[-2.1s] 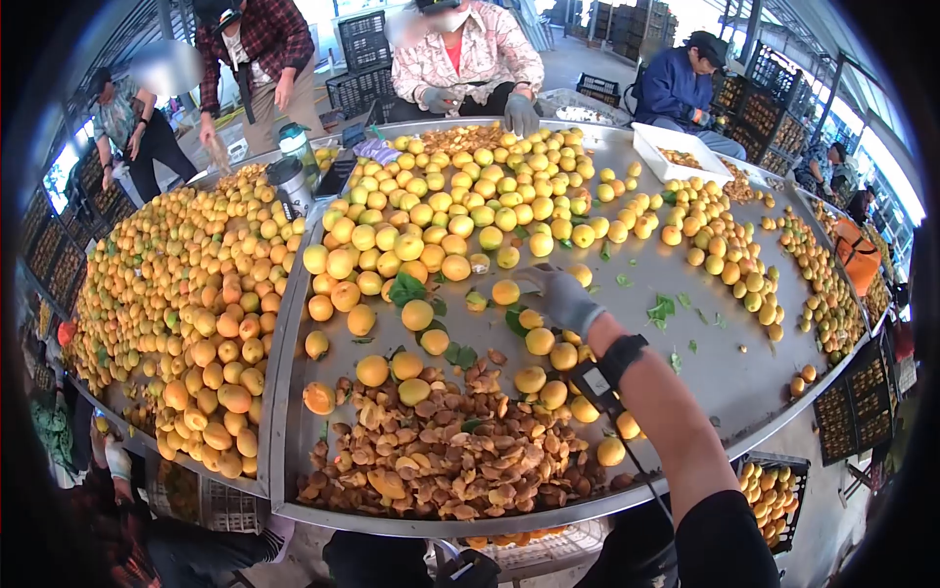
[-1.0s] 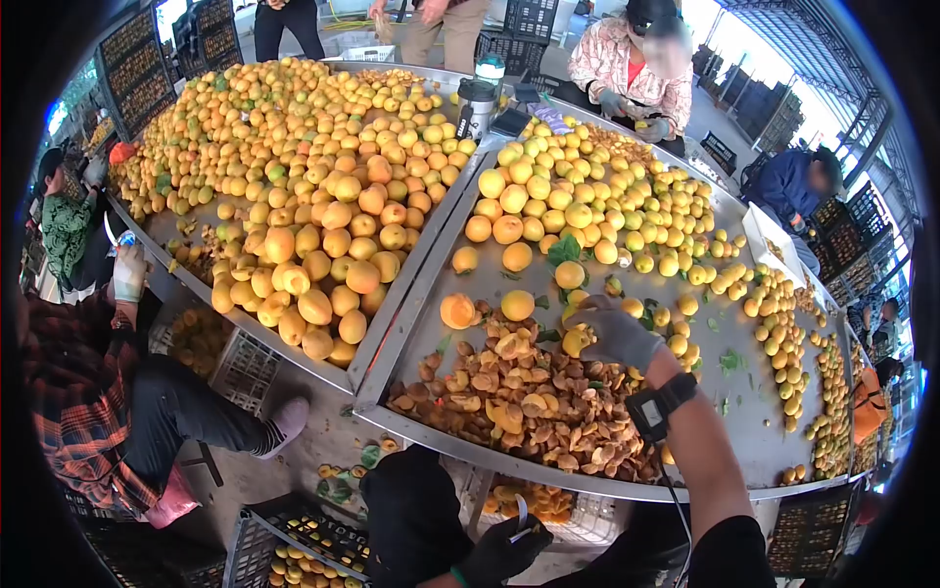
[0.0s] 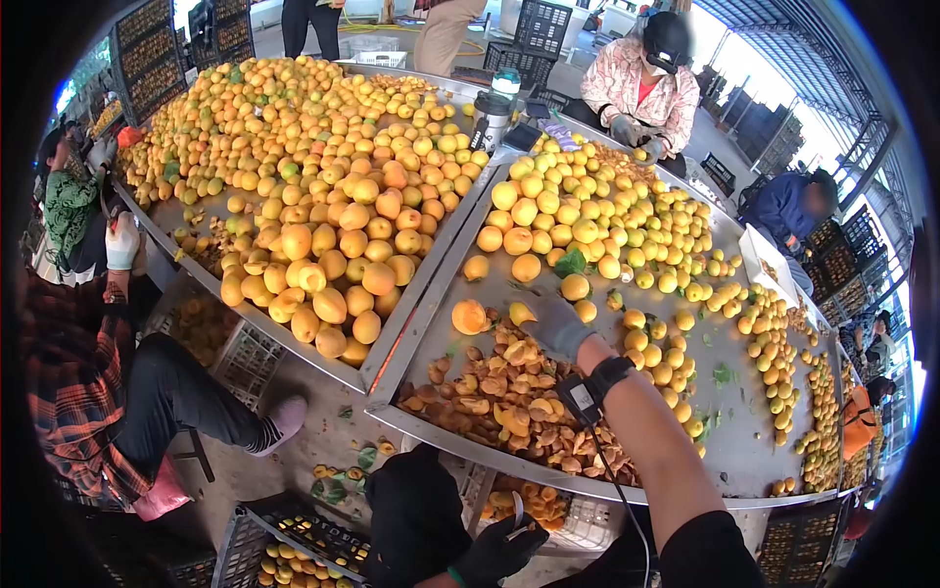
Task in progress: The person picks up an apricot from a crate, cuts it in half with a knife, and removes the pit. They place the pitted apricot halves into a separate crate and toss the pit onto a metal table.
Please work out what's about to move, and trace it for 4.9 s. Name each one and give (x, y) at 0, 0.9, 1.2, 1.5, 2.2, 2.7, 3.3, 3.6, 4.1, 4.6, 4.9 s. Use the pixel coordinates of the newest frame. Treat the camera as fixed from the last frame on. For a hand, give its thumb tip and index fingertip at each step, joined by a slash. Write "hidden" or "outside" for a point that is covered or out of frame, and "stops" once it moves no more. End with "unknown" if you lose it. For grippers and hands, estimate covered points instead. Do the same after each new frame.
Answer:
curved knife with red handle: (517, 517) (590, 583) outside outside outside outside outside (591, 584) (615, 573) outside outside
yellow apricot: (523, 312) (614, 568) (627, 585) outside outside (628, 585) outside outside (630, 578) (661, 581) outside
left hand: (533, 544)/(538, 532) outside/(595, 579) outside/(611, 575) outside/(602, 584) outside/(584, 584) outside/(607, 585) outside/(605, 575) outside/(586, 574) outside/(609, 571) outside/(617, 585) outside
right hand: (524, 325)/(517, 293) (627, 579)/(618, 561) outside/(639, 572) outside/(617, 584) outside outside/(634, 575) outside/(625, 583) outside outside/(632, 568) outside/(676, 566) outside/(669, 587)

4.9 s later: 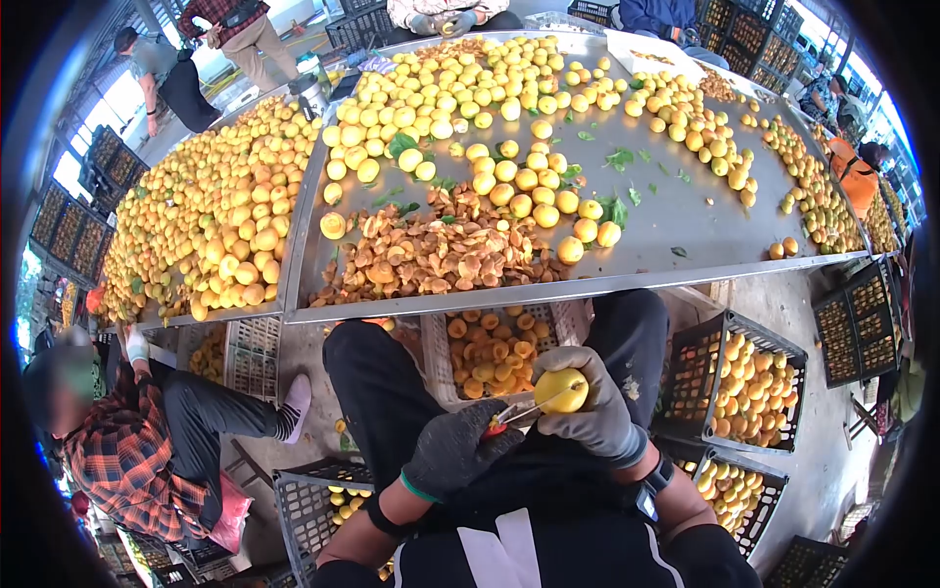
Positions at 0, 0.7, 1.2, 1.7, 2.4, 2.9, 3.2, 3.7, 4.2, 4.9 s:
curved knife with red handle: (507, 419) (500, 429) (503, 393) (514, 389) (502, 397) (494, 389) (472, 392) (520, 425) (507, 393) (518, 407)
yellow apricot: (561, 390) (542, 403) (542, 375) (540, 368) (523, 371) (519, 363) (532, 378) (513, 435) hidden hidden
left hand: (515, 438)/(498, 406) (502, 440)/(498, 421) (507, 407)/(499, 384) (526, 403)/(507, 374) (510, 405)/(493, 379) (500, 399)/(488, 375) (504, 416)/(480, 366) (518, 452)/(521, 401) (525, 403)/(513, 381) (527, 416)/(530, 384)
right hand: (537, 431)/(553, 366) (518, 439)/(535, 382) (517, 398)/(537, 351) (539, 377)/(536, 341) (509, 394)/(513, 348) (532, 361)/(516, 343) (552, 350)/(518, 365) (492, 451)/(481, 420) (523, 376)/(514, 371) (496, 395)/(502, 365)

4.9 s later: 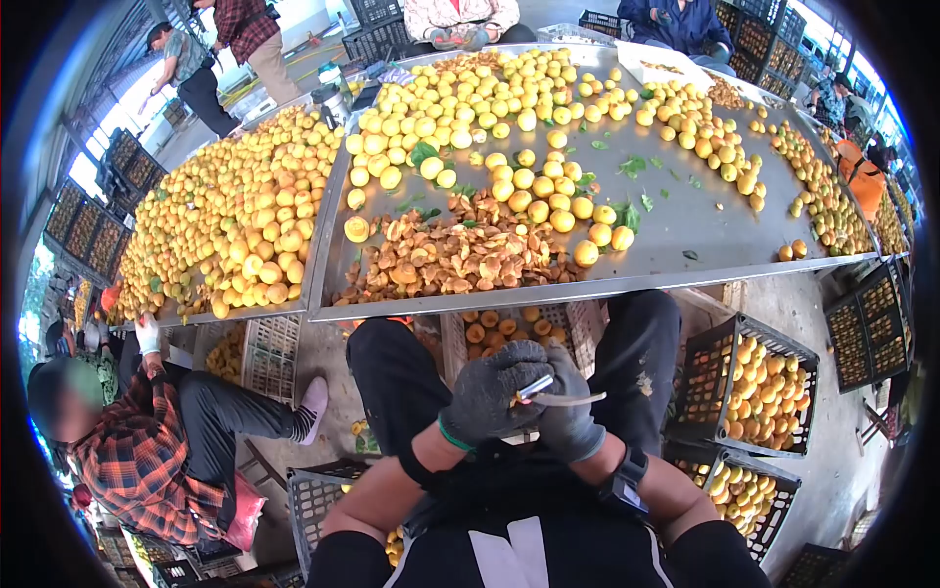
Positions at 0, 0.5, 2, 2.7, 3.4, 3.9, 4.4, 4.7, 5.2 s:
curved knife with red handle: (538, 394) (497, 327) (495, 329) (486, 319) (531, 372) (442, 308) (429, 319) (520, 358) (498, 364)
yellow apricot: hidden (529, 358) (530, 356) (533, 342) hidden hidden (551, 366) (533, 411) (544, 381)
left hand: (546, 403)/(550, 371) (518, 333)/(515, 327) (523, 341)/(518, 321) (514, 319)/(521, 319) (551, 372)/(556, 340) (460, 299)/(482, 303) (460, 320)/(475, 319) (530, 361)/(515, 347) (520, 385)/(507, 363)
right hand: (516, 386)/(522, 358) (544, 324)/(529, 320) (531, 346)/(529, 327) (558, 311)/(543, 320) (556, 343)/(543, 328) (551, 321)/(536, 321) (542, 369)/(538, 360) (525, 405)/(508, 387) (526, 387)/(525, 365)

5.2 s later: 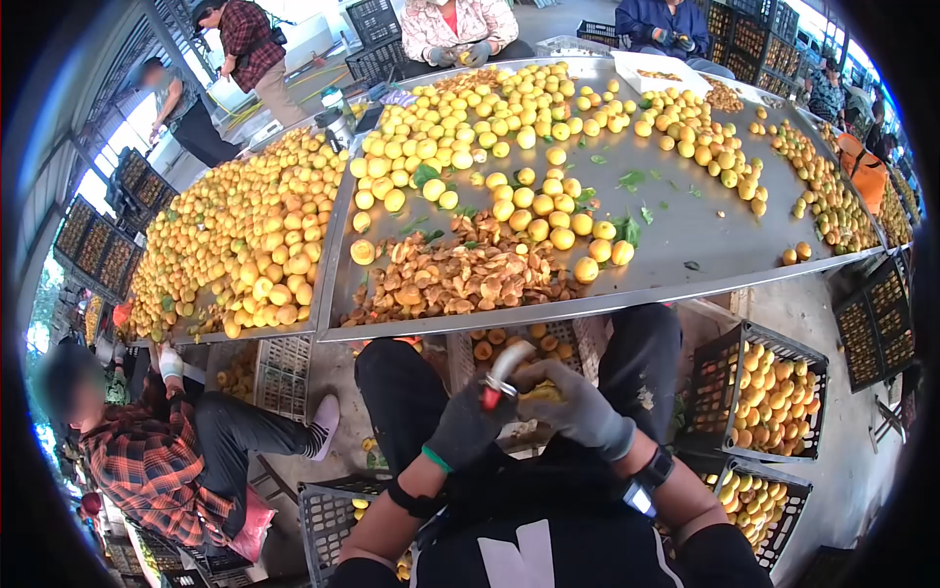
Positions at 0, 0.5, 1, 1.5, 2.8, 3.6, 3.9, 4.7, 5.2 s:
curved knife with red handle: (496, 382) (468, 372) (420, 347) (448, 365) (445, 381) (432, 380) (425, 368) (448, 387) (422, 344)
yellow apricot: (540, 398) (527, 457) (554, 409) (538, 439) (529, 431) (519, 460) (516, 447) (527, 457) (535, 430)
left hand: (517, 402)/(505, 382) (481, 371)/(498, 382) (437, 339)/(452, 343) (477, 367)/(482, 363) (474, 379)/(491, 381) (454, 370)/(465, 385) (445, 354)/(457, 382) (481, 378)/(485, 387) (450, 328)/(455, 344)
right hand: (522, 404)/(522, 383) (512, 435)/(496, 446) (556, 401)/(543, 394) (536, 438)/(526, 417) (520, 439)/(518, 413) (514, 462)/(509, 445) (503, 479)/(505, 459) (510, 482)/(510, 461) (528, 443)/(525, 402)

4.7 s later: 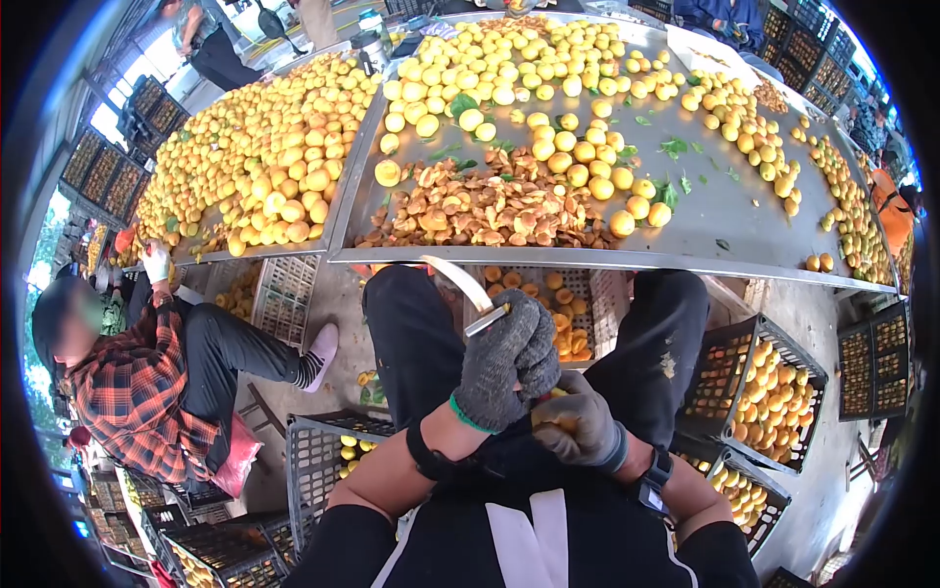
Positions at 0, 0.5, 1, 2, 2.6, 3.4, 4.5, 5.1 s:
curved knife with red handle: (486, 315) (460, 264) (465, 319) (465, 325) (519, 426) (486, 375) (490, 369) (475, 308)
yellow apricot: (555, 407) (563, 380) (568, 364) (549, 384) (549, 396) (548, 412) (548, 400) (546, 396)
left hand: (526, 308)/(529, 319) (495, 249)/(498, 267) (508, 298)/(506, 299) (511, 334)/(509, 331) (580, 423)/(590, 409) (558, 391)/(549, 371) (554, 374)/(557, 370) (517, 297)/(522, 301)
right hand: (532, 433)/(537, 410) (554, 393)/(556, 347) (570, 361)/(565, 333) (536, 395)/(541, 362) (543, 401)/(549, 361) (537, 414)/(537, 379) (527, 410)/(536, 369) (528, 421)/(529, 370)

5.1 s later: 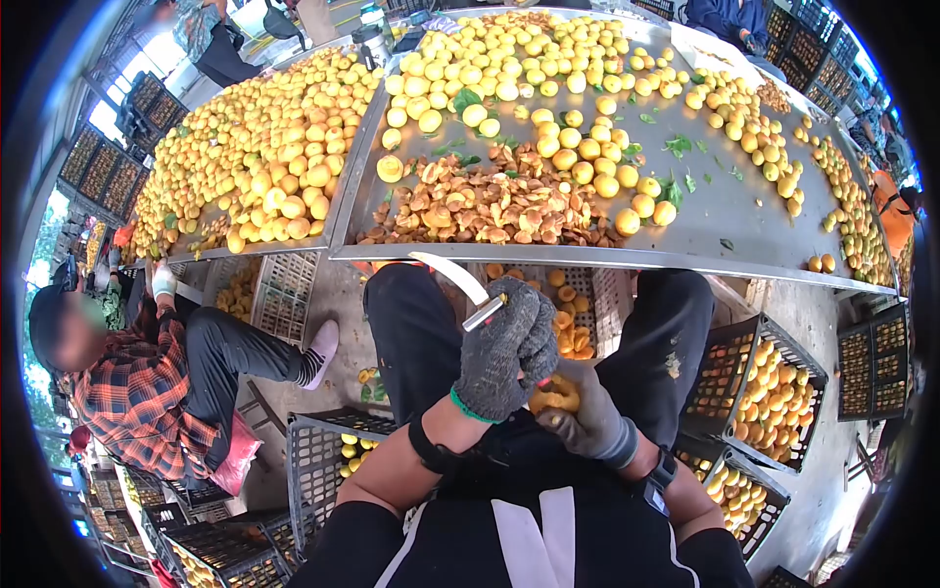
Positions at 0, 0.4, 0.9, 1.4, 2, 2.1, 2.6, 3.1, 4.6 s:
curved knife with red handle: (485, 309) (480, 319) (502, 391) (502, 352) (452, 327) (456, 324) (493, 359) (501, 349) (521, 311)
yellow apricot: (554, 397) (578, 359) (566, 379) (555, 398) (600, 353) (590, 364) (573, 393) (571, 400) (548, 396)
left hand: (528, 298)/(533, 302) (533, 311)/(536, 306) (567, 387)/(573, 370) (550, 364)/(550, 350) (495, 314)/(482, 316) (501, 312)/(487, 314) (550, 357)/(548, 363) (554, 357)/(545, 360) (563, 319)/(563, 320)
right hand: (536, 422)/(537, 371) (569, 367)/(581, 341) (551, 389)/(551, 358) (540, 409)/(543, 379) (590, 362)/(595, 329) (587, 369)/(592, 336) (562, 412)/(551, 371) (557, 420)/(551, 378) (532, 419)/(540, 374)

